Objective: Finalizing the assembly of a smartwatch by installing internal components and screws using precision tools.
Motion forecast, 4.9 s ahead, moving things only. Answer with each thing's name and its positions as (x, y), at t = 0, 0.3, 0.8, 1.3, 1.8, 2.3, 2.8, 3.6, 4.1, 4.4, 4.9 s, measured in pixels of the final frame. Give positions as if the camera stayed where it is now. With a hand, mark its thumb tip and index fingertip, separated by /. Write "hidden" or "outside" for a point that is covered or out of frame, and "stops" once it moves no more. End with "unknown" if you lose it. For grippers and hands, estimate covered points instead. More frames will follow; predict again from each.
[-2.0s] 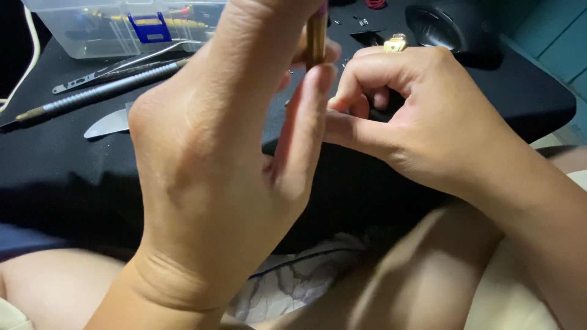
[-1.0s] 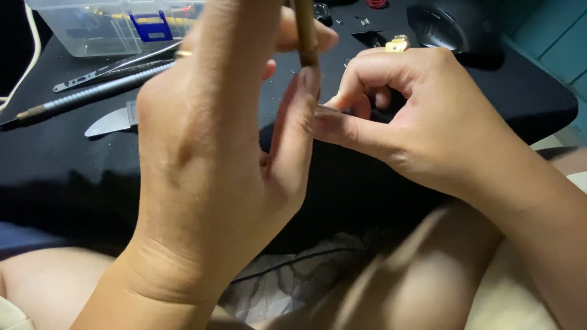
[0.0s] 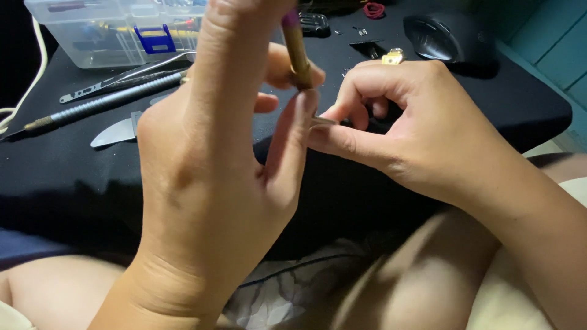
gold precision screwdriver: (299, 62) (282, 60) (235, 39) (227, 39) (220, 40) (241, 101) (265, 115) (263, 122) (273, 124) stops
gold open smartwatch case: (322, 122) (322, 122) (312, 127) (313, 126) (309, 124) (321, 130) (326, 129) stops
left hand: (294, 118)/(311, 120) (298, 103)/(315, 105) (273, 78)/(286, 85) (256, 5)/(259, 43) (187, 23)/(234, 46) (189, 46)/(226, 59) (199, 105)/(217, 109) (207, 117)/(223, 119) (202, 121)/(218, 122) (197, 122)/(214, 122) (201, 120)/(218, 119)
right hand: (302, 134)/(347, 143) (307, 135)/(339, 142) (310, 150)/(322, 127) (318, 153)/(326, 119) (323, 162)/(297, 98) (329, 159)/(322, 116) (332, 160)/(329, 117) (331, 157)/(337, 120) (333, 157)/(337, 117) (332, 157)/(340, 119) (332, 157)/(337, 115)

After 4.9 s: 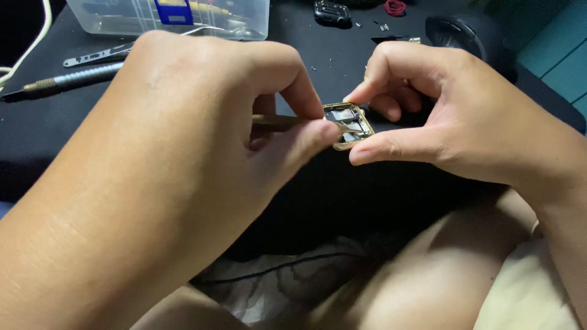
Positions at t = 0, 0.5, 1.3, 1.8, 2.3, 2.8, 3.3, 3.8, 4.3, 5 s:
gold precision screwdriver: (278, 123) (284, 121) (284, 125) (272, 111) (255, 108) (273, 117) (347, 130) (350, 130) (283, 112) (354, 131)
left hand: (205, 109)/(223, 110) (209, 110)/(226, 110) (205, 105)/(223, 103) (215, 98)/(232, 95) (213, 107)/(230, 103) (210, 107)/(228, 103) (210, 109)/(228, 104) (210, 108)/(229, 103) stops
right hand: (351, 160)/(361, 116) (352, 160)/(361, 116) (352, 162)/(363, 119) (348, 163)/(350, 119) (349, 164)/(345, 111) (349, 158)/(348, 111) (349, 156)/(347, 112) (349, 158)/(349, 113) (349, 158)/(349, 111) (349, 157)/(352, 118)

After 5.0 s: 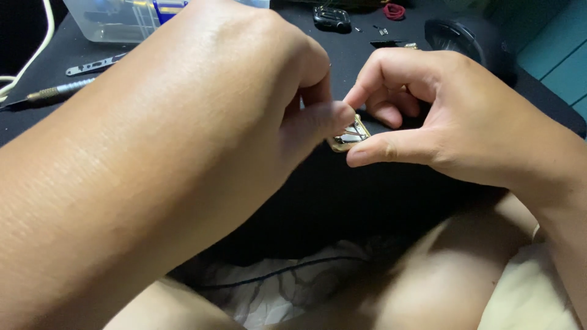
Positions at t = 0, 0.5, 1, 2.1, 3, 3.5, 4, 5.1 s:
gold precision screwdriver: (353, 133) (289, 125) (291, 120) (330, 130) (294, 127) (285, 124) (282, 121) (284, 118)

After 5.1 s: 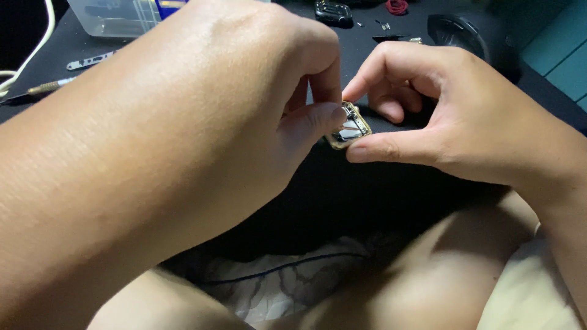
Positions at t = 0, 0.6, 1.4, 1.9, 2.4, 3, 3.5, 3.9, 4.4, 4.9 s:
gold precision screwdriver: (286, 116) (271, 110) hidden hidden (279, 98) (272, 81) (280, 77) (287, 68) (286, 72) (266, 62)
gold open smartwatch case: (347, 126) (344, 125) (338, 121) (337, 124) (329, 122) (323, 105) (327, 102) (340, 88) (342, 87) (320, 82)
left hand: (204, 116)/(234, 104) (205, 115)/(236, 104) (216, 108)/(286, 87) (229, 78)/(270, 72) (339, 148)/(263, 139) (324, 142)/(262, 131) (327, 138)/(275, 112) (343, 122)/(293, 95) (339, 125)/(285, 100) (341, 118)/(285, 95)
right hand: (349, 159)/(347, 113) (350, 155)/(347, 112) (350, 148)/(338, 111) (348, 150)/(337, 114) (339, 149)/(328, 113) (352, 104)/(344, 125) (354, 102)/(348, 131) (372, 94)/(395, 122) (368, 102)/(379, 118) (346, 85)/(342, 97)

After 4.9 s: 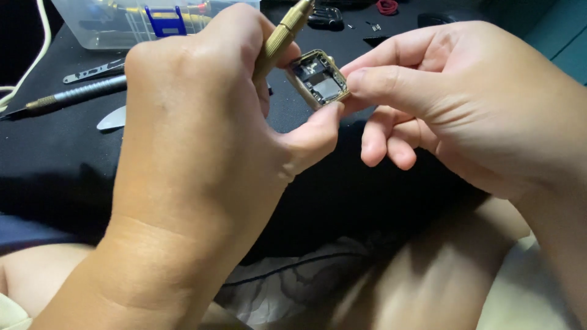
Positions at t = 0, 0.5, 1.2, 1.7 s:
gold precision screwdriver: (266, 62) (263, 66) (269, 51) (119, 85)
gold open smartwatch case: (318, 81) (316, 83) (347, 37) (354, 55)
left hand: (341, 114)/(285, 93) (343, 109)/(278, 88) (247, 79)/(231, 76) (134, 87)/(142, 87)
right hand: (344, 82)/(340, 94) (344, 78)/(343, 94) (382, 29)/(353, 21) (393, 28)/(329, 49)

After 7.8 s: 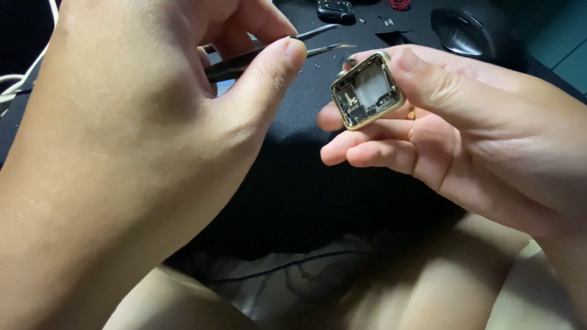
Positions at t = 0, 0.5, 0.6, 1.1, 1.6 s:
gold open smartwatch case: (368, 90) (402, 68) (410, 70) (408, 77) (404, 80)
right hand: (395, 55)/(339, 87) (430, 28)/(377, 73) (439, 29)/(381, 76) (436, 37)/(380, 83) (433, 44)/(380, 83)

